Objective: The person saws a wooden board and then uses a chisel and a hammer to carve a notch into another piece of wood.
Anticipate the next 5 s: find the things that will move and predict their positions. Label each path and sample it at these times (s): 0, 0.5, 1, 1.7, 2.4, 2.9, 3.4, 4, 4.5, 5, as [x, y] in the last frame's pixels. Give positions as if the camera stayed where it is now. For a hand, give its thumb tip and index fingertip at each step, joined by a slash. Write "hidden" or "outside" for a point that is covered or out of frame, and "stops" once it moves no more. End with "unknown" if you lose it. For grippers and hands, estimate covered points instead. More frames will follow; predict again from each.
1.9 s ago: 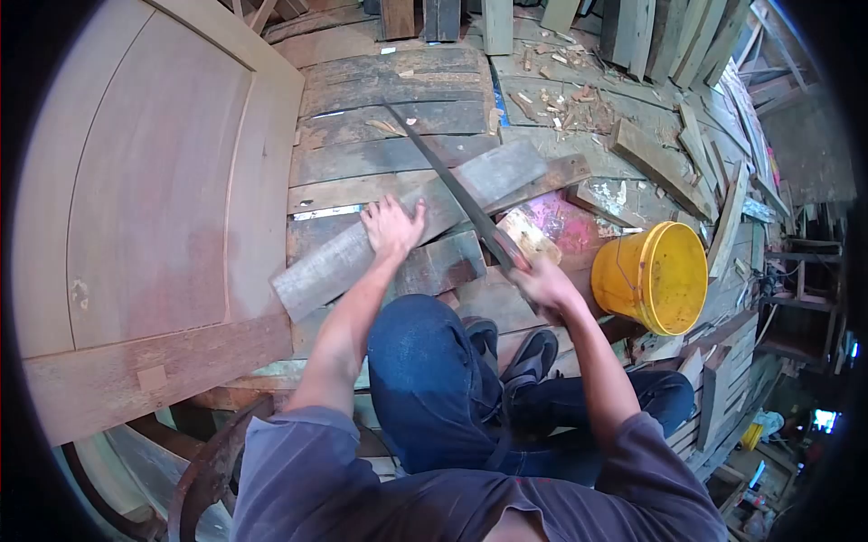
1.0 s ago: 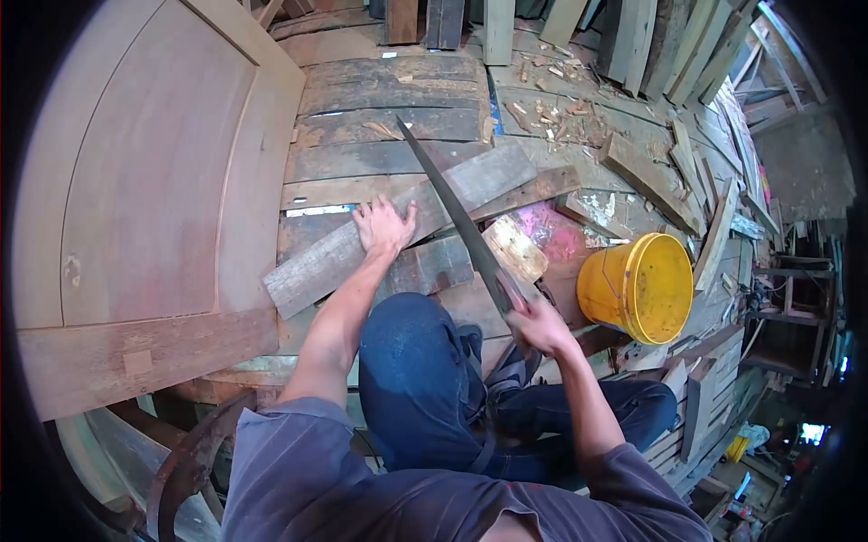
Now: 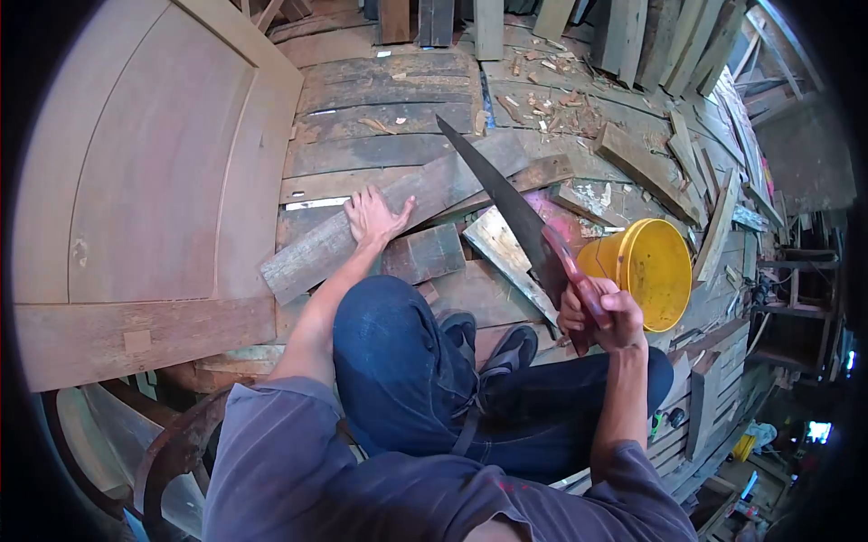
hand saw with red wooden handle: [522, 221] [579, 236] [635, 263] [559, 247] [503, 254] [491, 257] [486, 247] [479, 252] [486, 267] [473, 261]
long grey-brown wooden board: [399, 211] [410, 208] [416, 208] [407, 195] [405, 195] stops
left hand: [411, 201]/[373, 190] [416, 211]/[378, 194] [425, 215]/[398, 189] [420, 200]/[396, 184] stops
right hand: [602, 297]/[579, 302] [604, 322]/[628, 324] [646, 346]/[660, 347] [595, 356]/[607, 352] [526, 354]/[536, 347] [504, 362]/[523, 359] [498, 345]/[512, 349] [493, 341]/[504, 350] [507, 358]/[516, 367] [486, 362]/[495, 360]

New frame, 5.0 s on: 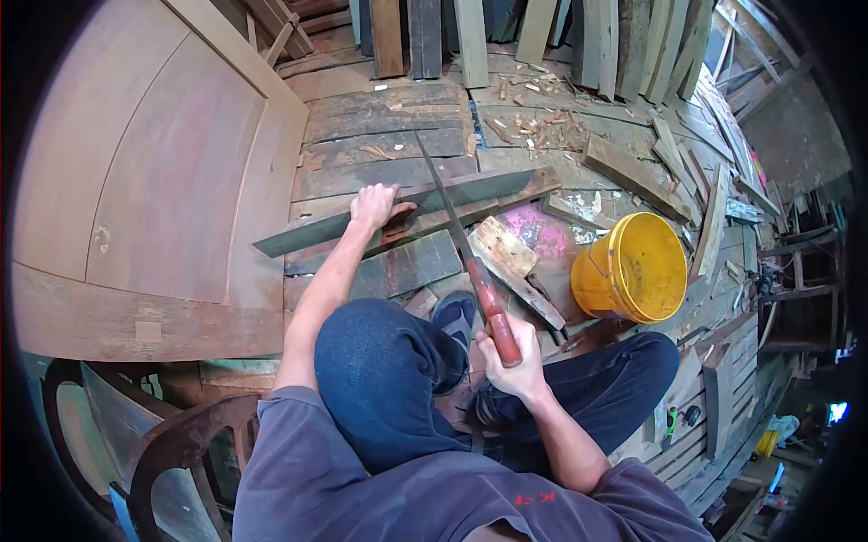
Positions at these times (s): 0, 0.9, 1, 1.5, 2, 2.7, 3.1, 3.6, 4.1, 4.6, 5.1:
hand saw with red wooden handle: [461, 241] [489, 234] [487, 237] [471, 211] [465, 212] [483, 223] [468, 207] [463, 207] [463, 209] [497, 226] [488, 227]
right hand: [480, 336]/[489, 335] [512, 327]/[519, 334] [511, 337]/[520, 344] [487, 292]/[496, 294] [473, 286]/[485, 291] [506, 308]/[516, 316] [485, 277]/[494, 278] [477, 276]/[486, 279] [476, 280]/[484, 283] [532, 295]/[543, 305] [517, 323]/[527, 326]

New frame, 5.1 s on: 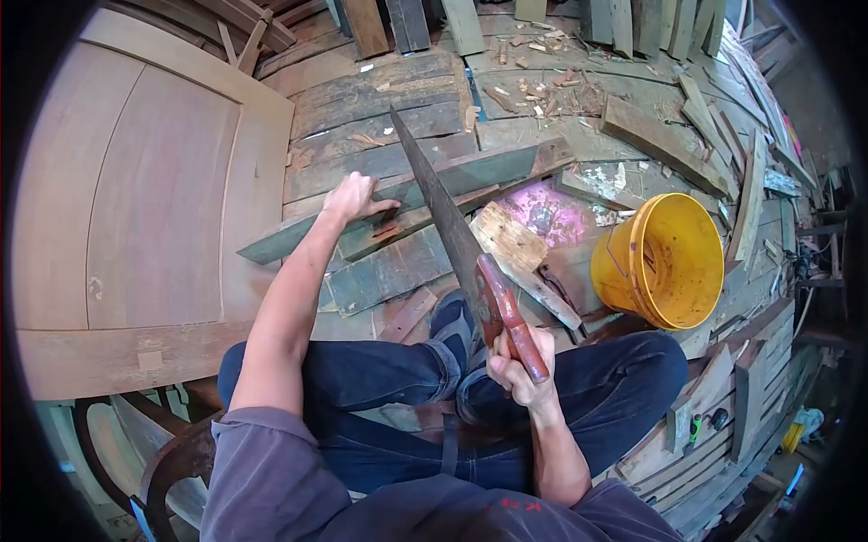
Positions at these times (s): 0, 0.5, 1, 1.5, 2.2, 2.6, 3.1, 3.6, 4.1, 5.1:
hand saw with red wooden handle: [458, 237] [482, 225] [498, 227] [500, 224] [505, 228] [505, 227] [503, 228] [504, 229] [521, 223] [528, 224]
long grey-brown wooden board: [391, 195] [391, 196] [394, 202] [391, 211] [398, 222] [399, 222] [396, 210] [390, 202] [400, 243] [399, 222]
left hand: [399, 206]/[367, 196] [398, 209]/[369, 199] [399, 212]/[371, 202] [391, 224]/[375, 209] [390, 233]/[381, 214] [388, 235]/[382, 216] [393, 224]/[375, 206] [399, 214]/[374, 199] [395, 275]/[409, 219] [392, 252]/[399, 195]
right hand: [494, 359]/[508, 361] [508, 363]/[526, 366] [512, 358]/[528, 355] [513, 360]/[530, 355] [516, 366]/[533, 364] [515, 368]/[532, 364] [515, 367]/[531, 366] [512, 360]/[530, 363] [527, 373]/[547, 375] [532, 370]/[550, 368]

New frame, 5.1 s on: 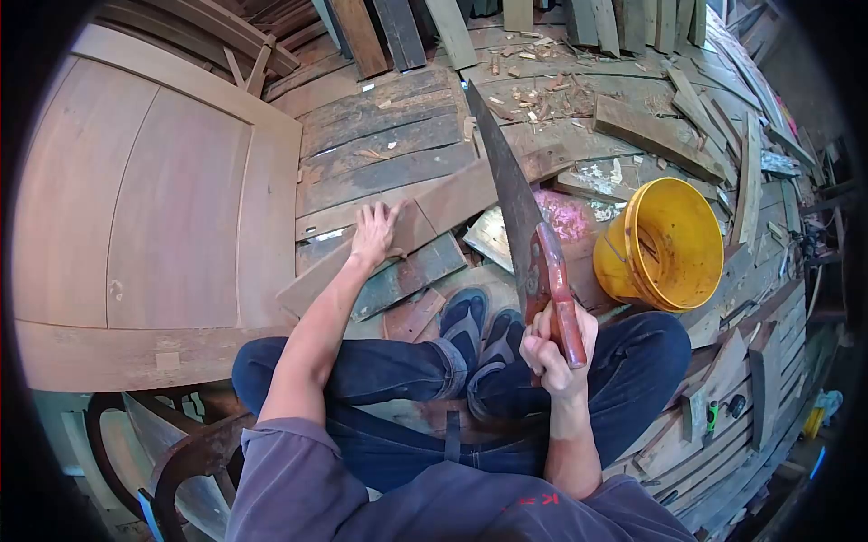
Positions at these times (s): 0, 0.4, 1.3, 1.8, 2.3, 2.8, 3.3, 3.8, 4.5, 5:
hand saw with red wooden handle: [519, 213] [527, 213] [482, 244] [481, 230] stops
long grey-brown wooden board: [404, 226] [407, 241] [413, 244] [412, 243] [411, 245] [414, 242] stops
left hand: [399, 255]/[403, 200] [406, 256]/[403, 225] [415, 259]/[412, 235] [416, 258]/[413, 236] [417, 254]/[414, 234] stops
right hand: [526, 339]/[545, 338] [531, 338]/[548, 339] [484, 340]/[481, 319] [466, 374]/[482, 373] unknown

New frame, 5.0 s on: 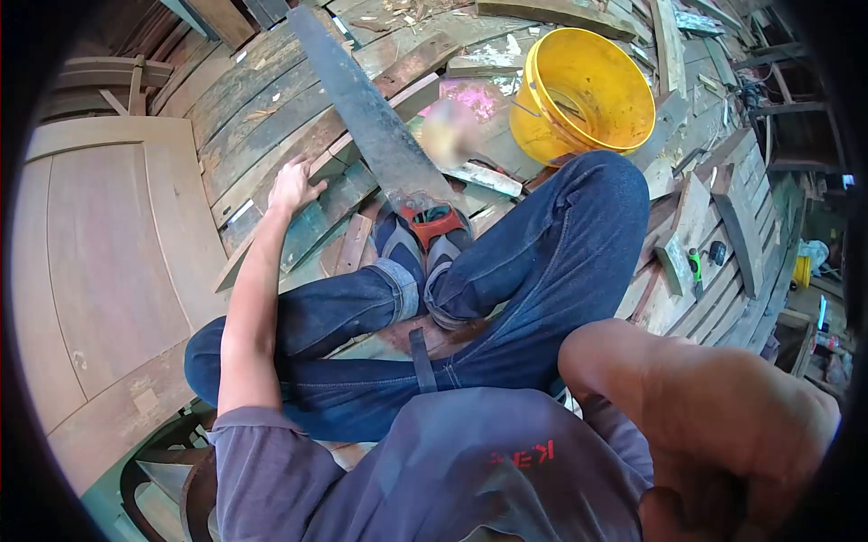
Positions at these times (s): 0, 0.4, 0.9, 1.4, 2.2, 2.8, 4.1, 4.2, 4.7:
hand saw with red wooden handle: [380, 135] [380, 135] [380, 135] [380, 135] [380, 135] [383, 118] [384, 41] [385, 33] [371, 22]
long grey-brown wooden board: [319, 168] [316, 170] [316, 172] [320, 171] [317, 178] [313, 183] [272, 156] [273, 153] [295, 154]
left hand: [321, 184]/[315, 161] [323, 184]/[314, 162] [324, 183]/[315, 163] [324, 182]/[316, 163] [323, 185]/[315, 165] [322, 186]/[311, 172] [277, 161]/[277, 141] [275, 158]/[276, 138] [301, 156]/[299, 140]

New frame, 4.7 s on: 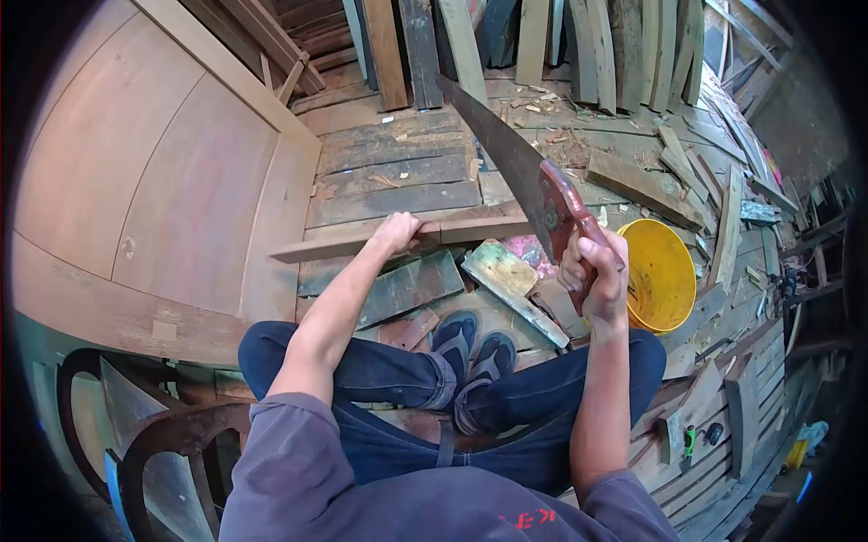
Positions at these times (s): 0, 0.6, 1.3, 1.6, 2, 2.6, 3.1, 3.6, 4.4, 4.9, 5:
hand saw with red wooden handle: [529, 179] [454, 235] [451, 243] [451, 241] [447, 248] [456, 247] [451, 252] [460, 242] [465, 249] [460, 252] [458, 253]
right hand: [580, 241]/[575, 250] [464, 309]/[470, 319] [460, 319]/[463, 326] [457, 320]/[461, 327] [437, 328]/[446, 334] [479, 282]/[478, 306] [454, 298]/[454, 308] [471, 257]/[462, 265] [489, 294]/[489, 298] [478, 319]/[471, 289] [476, 317]/[468, 287]

